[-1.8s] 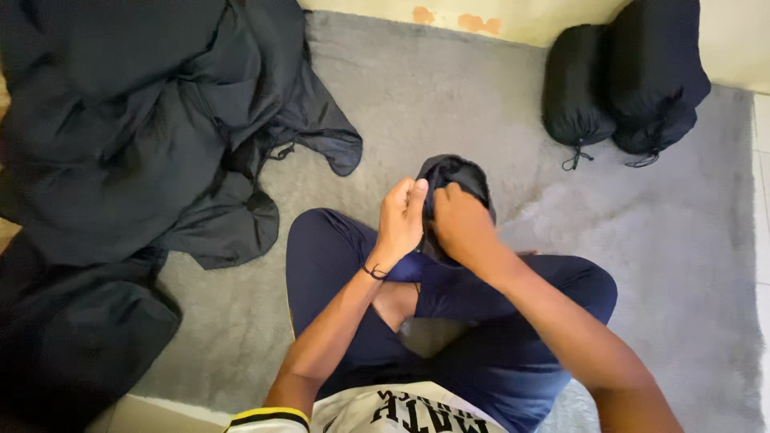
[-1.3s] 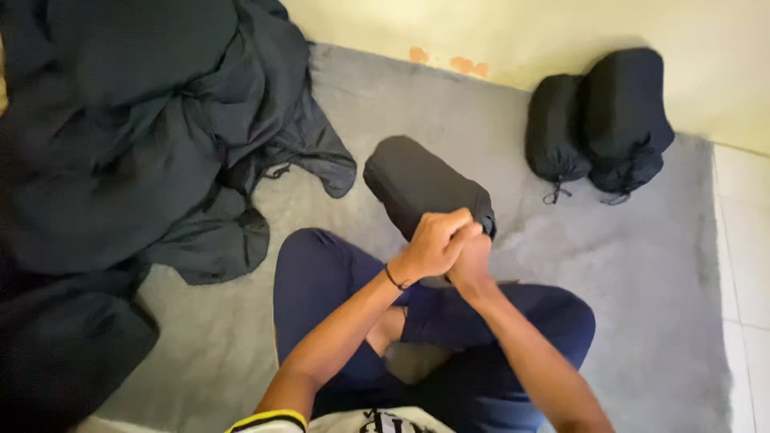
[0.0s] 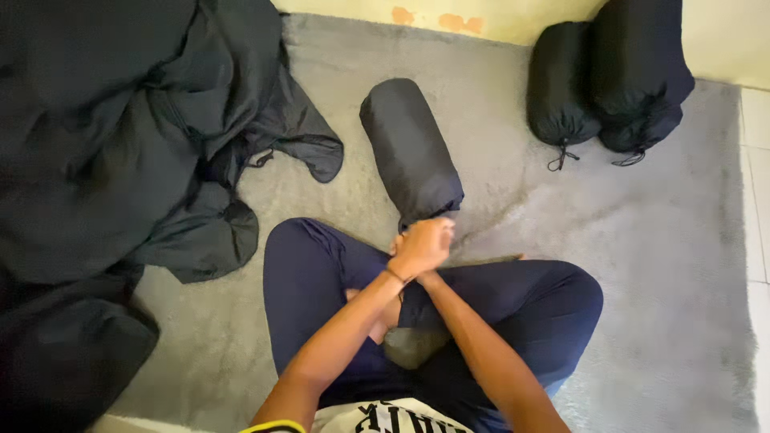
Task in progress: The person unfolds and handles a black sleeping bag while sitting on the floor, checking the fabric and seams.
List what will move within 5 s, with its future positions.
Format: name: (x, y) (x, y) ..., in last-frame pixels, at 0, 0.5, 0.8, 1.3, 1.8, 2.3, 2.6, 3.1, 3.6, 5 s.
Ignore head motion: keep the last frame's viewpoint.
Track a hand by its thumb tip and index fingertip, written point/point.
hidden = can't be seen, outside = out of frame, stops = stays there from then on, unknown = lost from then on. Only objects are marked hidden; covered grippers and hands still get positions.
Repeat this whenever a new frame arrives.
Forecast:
black drawstring stuff sack: (411, 153) (366, 146) (365, 149) (418, 240) (484, 242) (472, 235) (457, 237) (453, 258) (432, 254) (468, 257)
left hand: (455, 237)/(458, 232) (441, 197)/(428, 180) (396, 221)/(405, 206) (405, 224)/(399, 189) (469, 241)/(473, 205) (508, 230)/(492, 233) (484, 232)/(474, 236) (475, 247)/(473, 232) (530, 295)/(531, 246) (481, 306)/(476, 229)
right hand: (391, 230)/(397, 219) (406, 275)/(415, 286) (418, 269)/(408, 274) (474, 276)/(465, 283) (551, 297)/(536, 297) (619, 300)/(622, 314) (672, 318)/(679, 340) (645, 274)/(624, 296) (550, 269)/(569, 296) (619, 318)/(614, 362)

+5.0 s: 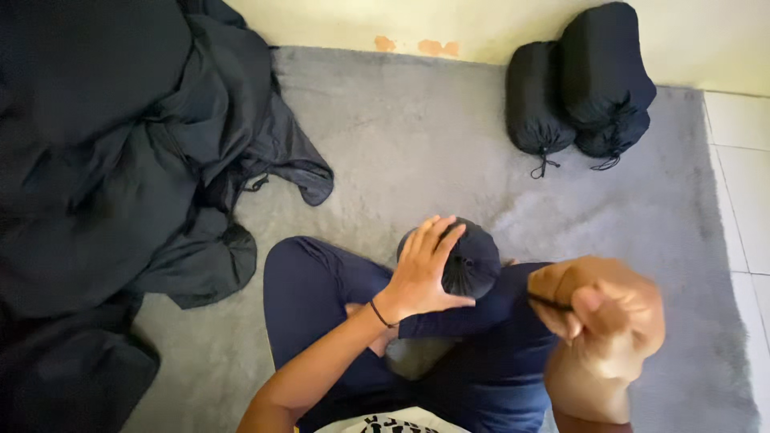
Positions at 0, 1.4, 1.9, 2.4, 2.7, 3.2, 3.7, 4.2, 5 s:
black drawstring stuff sack: (455, 259) (422, 164) (425, 164) (428, 161) (434, 231) (443, 231) stops
left hand: (473, 308)/(462, 234) (426, 222)/(432, 229) (436, 224)/(433, 227) (427, 224)/(430, 224) (432, 213)/(438, 215) (450, 225)/(446, 232) (457, 216)/(445, 206) (448, 217)/(452, 223) (453, 216)/(447, 218)
right hand: (581, 293)/(583, 335) (391, 341)/(401, 346) (412, 227)/(413, 227) (422, 241)/(415, 250) (427, 246)/(424, 258) (466, 203)/(460, 217) (450, 229)/(455, 237) (459, 219)/(459, 235) (460, 225)/(458, 218)

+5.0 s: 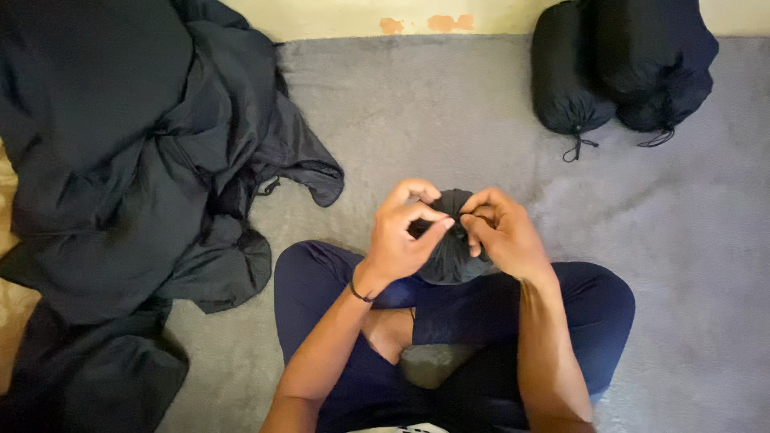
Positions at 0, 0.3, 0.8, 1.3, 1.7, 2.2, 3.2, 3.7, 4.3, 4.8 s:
black drawstring stuff sack: (452, 238) (452, 236) (443, 225) (412, 211) (416, 226) (420, 223) (425, 212) (433, 211) (426, 214) (431, 224)
left hand: (451, 221)/(445, 223) (432, 208)/(426, 211) (393, 193)/(392, 198) (335, 187)/(345, 170) (357, 224)/(353, 232) (371, 192)/(367, 207) (359, 184)/(364, 196) (355, 183)/(365, 181) (353, 184)/(379, 197) (386, 188)/(376, 191)
right hand: (466, 227)/(463, 219) (458, 240)/(447, 236) (467, 222)/(477, 190) (469, 210)/(478, 196) (469, 200)/(480, 203) (467, 192)/(482, 195) (491, 180)/(482, 197) (517, 176)/(499, 185) (485, 190)/(492, 194) (489, 186)/(497, 195)

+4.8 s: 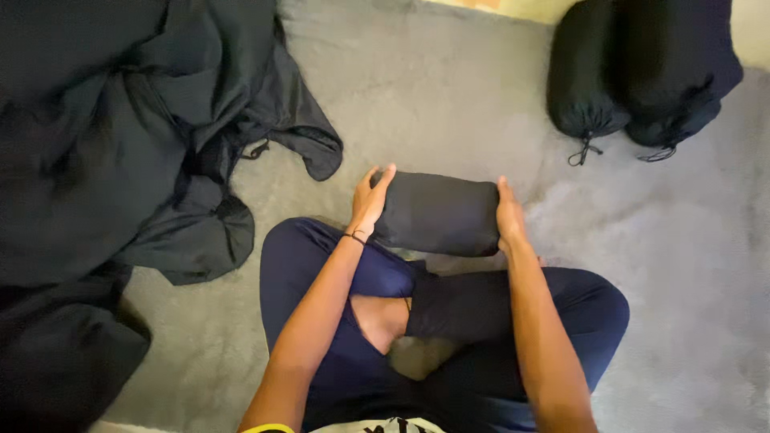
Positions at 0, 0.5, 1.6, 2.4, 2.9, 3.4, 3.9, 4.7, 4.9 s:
black drawstring stuff sack: (437, 213) (445, 198) (442, 196) (514, 179) (715, 191) outside outside hidden hidden
left hand: (396, 169)/(380, 169) (369, 156)/(388, 158) (380, 178)/(367, 171) (476, 215)/(465, 209) (607, 307)/(618, 239) (525, 278)/(520, 262) (531, 257)/(527, 247) (331, 118)/(306, 110) (200, 139)/(202, 150)
right hand: (502, 181)/(504, 190) (521, 178)/(522, 173) (513, 183)/(543, 170) (515, 206)/(562, 189) (732, 304)/(697, 261) outside (721, 120)/outside (487, 218)/(478, 189) (466, 214)/(462, 187)

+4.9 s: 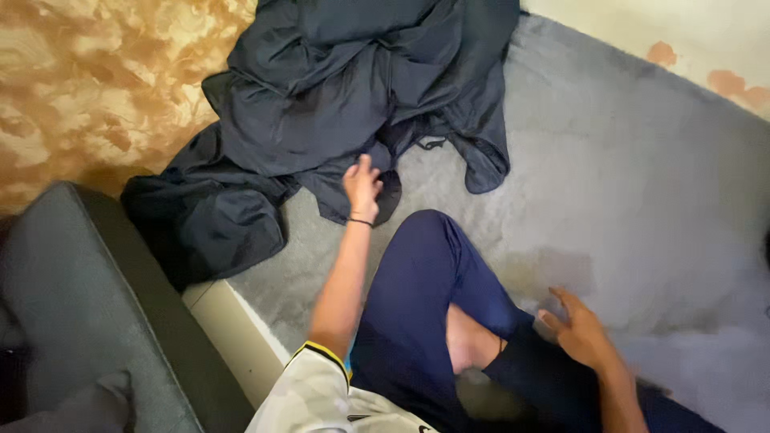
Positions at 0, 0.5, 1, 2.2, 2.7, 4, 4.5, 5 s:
black sleeping bag with olive lining: (313, 114) (307, 140) (469, 232) (580, 267) (564, 263) (628, 273) (612, 270) (607, 272)
black sleeping bag: (361, 18) (361, 18) (361, 18) (361, 18) (361, 18) (399, 141) (362, 106) (364, 125)
left hand: (363, 149)/(359, 158) (357, 123)/(362, 122) (513, 411)/(499, 413) (475, 197)/(456, 194) (544, 302)/(550, 293) (431, 225)/(422, 225) (497, 83)/(489, 81) (496, 271)/(492, 234)
right hand: (541, 315)/(549, 290) (526, 327)/(527, 315) (569, 325)/(567, 318) (712, 348)/(708, 355) (582, 337)/(642, 305) (758, 373)/(743, 354) (704, 353)/(697, 338) (663, 345)/(687, 361)

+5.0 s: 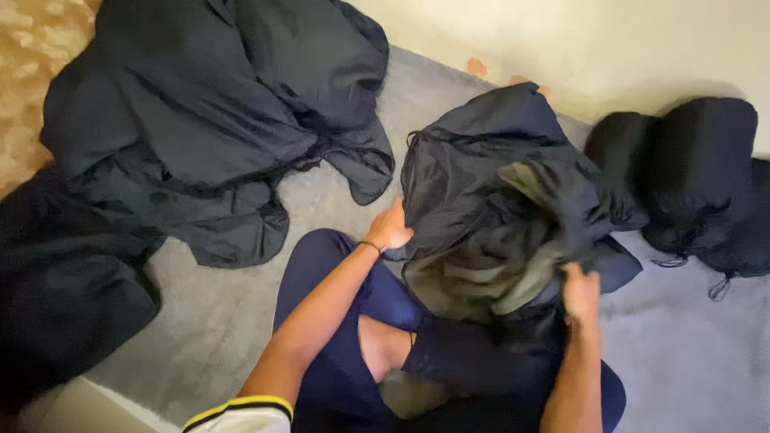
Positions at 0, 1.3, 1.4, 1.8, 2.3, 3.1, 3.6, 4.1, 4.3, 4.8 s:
black sleeping bag with olive lining: (505, 210) (510, 205) (520, 204) (515, 234) (514, 254) (513, 252) (515, 252) (524, 250) (520, 250) (443, 228)
left hand: (415, 237)/(405, 202) (437, 248)/(450, 212) (452, 276)/(477, 249) (447, 378)/(477, 395) (474, 279)/(474, 276) (470, 221)/(471, 221) (469, 233)/(465, 231) (478, 257)/(469, 245) (464, 241)/(455, 240) (274, 174)/(251, 167)
right hand: (558, 266)/(575, 273) (558, 276)/(610, 255) (537, 268)/(579, 245) (463, 288)/(488, 257) (571, 273)/(565, 262) (517, 274)/(509, 264) (490, 275)/(487, 270) (463, 280)/(465, 283) (478, 271)/(488, 266) (527, 265)/(585, 275)

